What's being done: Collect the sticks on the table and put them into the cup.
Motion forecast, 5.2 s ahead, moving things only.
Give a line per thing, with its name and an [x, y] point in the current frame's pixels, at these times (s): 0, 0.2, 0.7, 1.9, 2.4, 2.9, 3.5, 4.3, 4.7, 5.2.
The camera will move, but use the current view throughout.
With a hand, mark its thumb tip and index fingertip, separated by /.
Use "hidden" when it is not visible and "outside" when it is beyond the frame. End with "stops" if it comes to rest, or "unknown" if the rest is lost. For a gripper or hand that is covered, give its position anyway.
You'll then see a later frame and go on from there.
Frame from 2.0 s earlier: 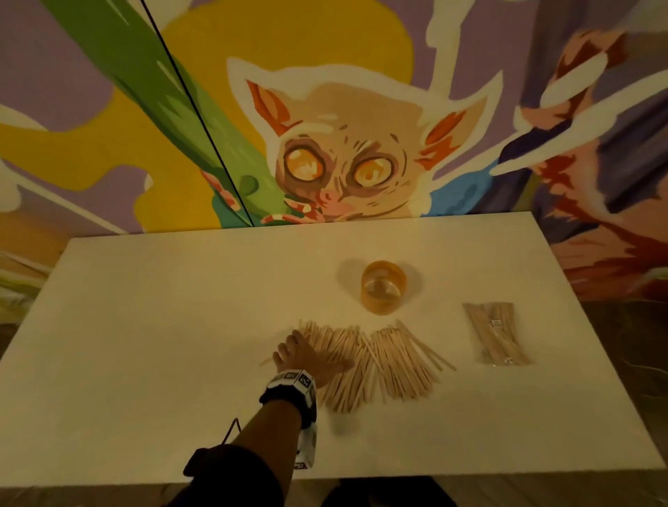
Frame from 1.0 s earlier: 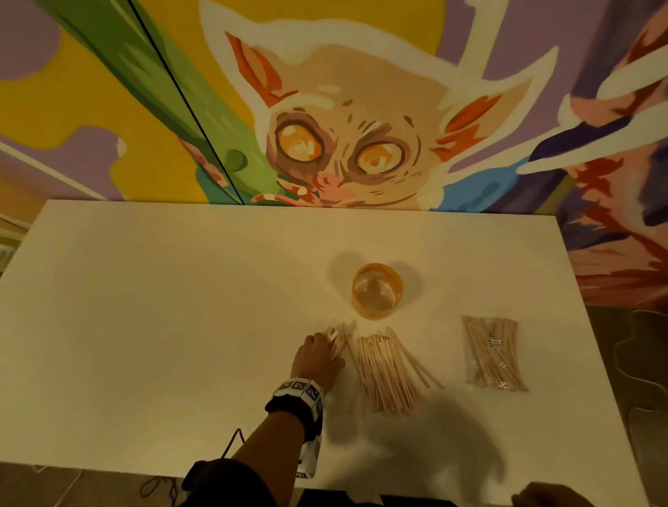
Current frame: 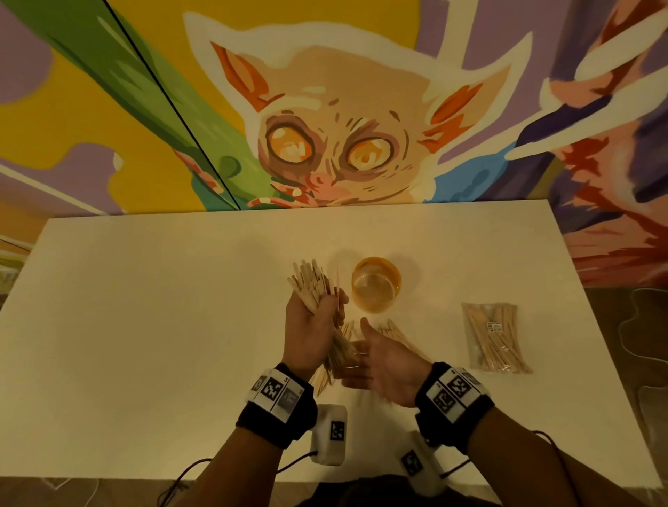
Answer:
bunch of wooden sticks: [326, 312] [335, 301] [360, 290] [382, 269] [385, 272] [382, 276] stops
bunch of wooden sticks: [392, 337] [392, 337] [392, 337] [392, 337] [392, 337] [392, 337] [410, 353] [408, 352] stops
left hand: [331, 300]/[342, 303] [349, 273]/[354, 277] [397, 286]/[390, 286] [408, 263]/[392, 269] [404, 250]/[371, 232] [347, 329]/[323, 318] [433, 347]/[372, 346] [414, 360]/[394, 349] [413, 359]/[398, 350] [402, 360]/[400, 337]
right hand: [360, 317]/[337, 350] [359, 314]/[327, 332] [373, 289]/[351, 287] [499, 332]/[461, 349] [492, 324]/[457, 343] [455, 358]/[448, 367] [486, 393]/[483, 396] [469, 365]/[466, 375] [468, 368]/[466, 379] [461, 358]/[454, 370]

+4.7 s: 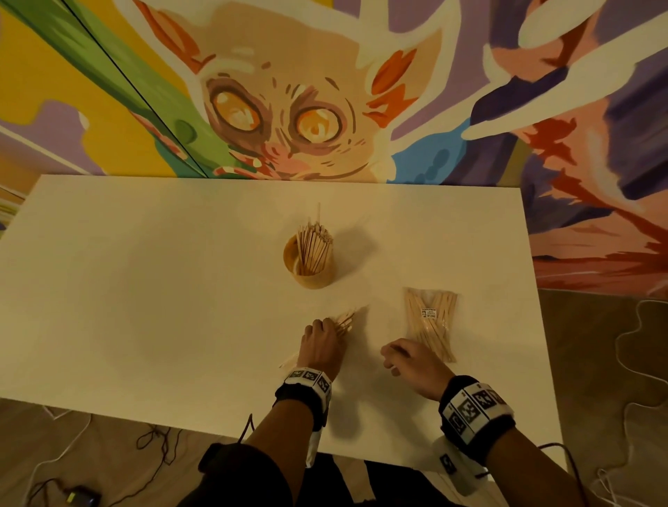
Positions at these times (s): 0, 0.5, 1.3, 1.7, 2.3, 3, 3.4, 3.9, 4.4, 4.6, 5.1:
bunch of wooden sticks: [334, 331] [327, 327] [296, 274] [293, 263] [271, 201] [296, 231] [288, 232] hidden hidden hidden hidden
single wooden stick: hidden hidden hidden [309, 342] [309, 342] [309, 342] [324, 336] [310, 292] [292, 235] [298, 244] hidden
left hand: [342, 336]/[331, 326] [328, 335]/[332, 313] [317, 256]/[315, 278] [325, 259]/[305, 286] [300, 192]/[291, 215] [314, 218]/[308, 217] [289, 212]/[294, 205] [253, 217]/[264, 209] [303, 208]/[315, 189] [306, 225]/[321, 210] [315, 232]/[331, 213]
right hand: [382, 348]/[382, 359] [378, 338]/[373, 349] [330, 299]/[301, 317] [309, 301]/[282, 292] [346, 288]/[327, 295] [339, 312]/[344, 336] [326, 324]/[346, 336] [332, 315]/[343, 329] [311, 238]/[308, 236] [306, 250]/[307, 252] [334, 252]/[336, 247]

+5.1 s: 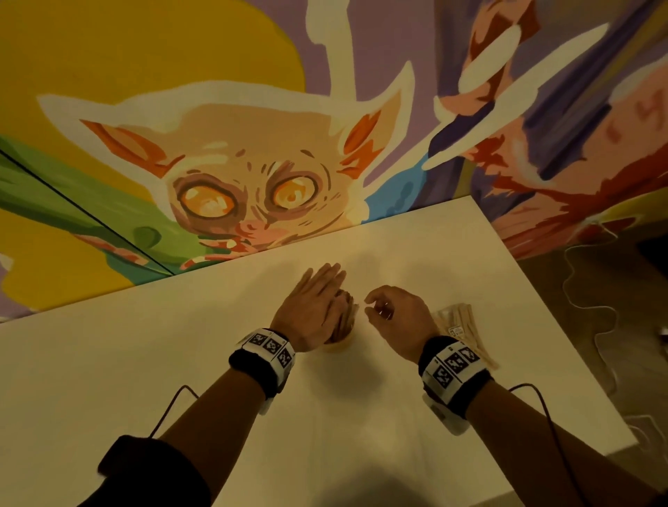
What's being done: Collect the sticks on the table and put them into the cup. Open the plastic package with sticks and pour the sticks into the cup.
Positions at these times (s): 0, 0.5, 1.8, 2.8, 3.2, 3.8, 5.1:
clear plastic package: [462, 332] [462, 332] [461, 343] [458, 309] [477, 306] [479, 330] [398, 325]
packet's bundle of wooden sticks: [462, 333] [462, 333] [455, 338] [467, 323] [478, 304] [461, 297] [345, 311]
left hand: [341, 297]/[342, 272] [442, 339]/[438, 339] [432, 308]/[447, 318] [486, 341]/[450, 284] [473, 322]/[482, 307] [505, 348]/[464, 321] [319, 302]/[322, 296]
right hand: [367, 310]/[366, 304] [479, 327]/[491, 318] [455, 354]/[435, 327] [488, 311]/[450, 333] [498, 310]/[481, 321] [488, 301]/[457, 320] [390, 326]/[386, 306]

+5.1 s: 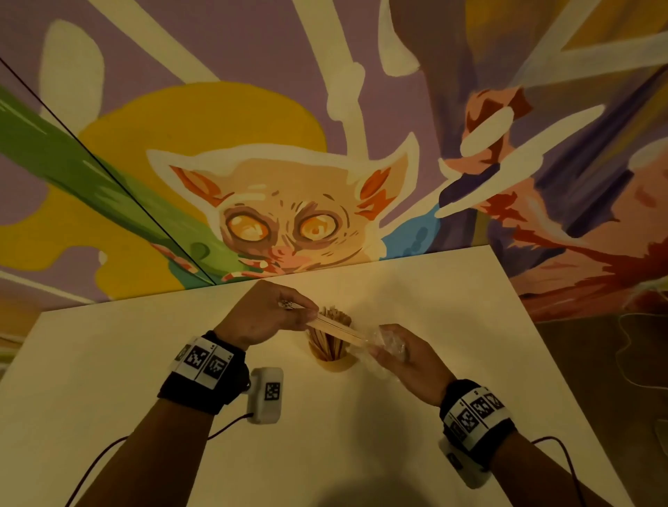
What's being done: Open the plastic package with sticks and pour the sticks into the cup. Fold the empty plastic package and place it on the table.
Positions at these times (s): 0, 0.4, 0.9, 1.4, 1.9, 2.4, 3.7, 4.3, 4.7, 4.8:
clear plastic package: [380, 349] [397, 342] [415, 352] [418, 356] [427, 354] [437, 368] [476, 364] [475, 374] [454, 363] [447, 362]
packet's bundle of wooden sticks: [334, 328] [319, 337] hidden hidden hidden hidden hidden hidden hidden hidden
left hand: [312, 316]/[316, 312] [318, 324]/[315, 323] [351, 333]/[343, 328] [344, 334]/[344, 308] [356, 335]/[354, 307] [421, 339]/[424, 331] [462, 373]/[445, 351] [464, 386]/[462, 371] [448, 375]/[435, 351] [440, 372]/[424, 351]
right hand: [370, 347]/[372, 331] [395, 341]/[397, 331] [406, 349]/[403, 339] [414, 354]/[411, 345] [426, 351]/[417, 342] [430, 399]/[436, 358] [492, 350]/[480, 365] [475, 391]/[483, 331] [466, 365]/[465, 370] [464, 371]/[464, 373]

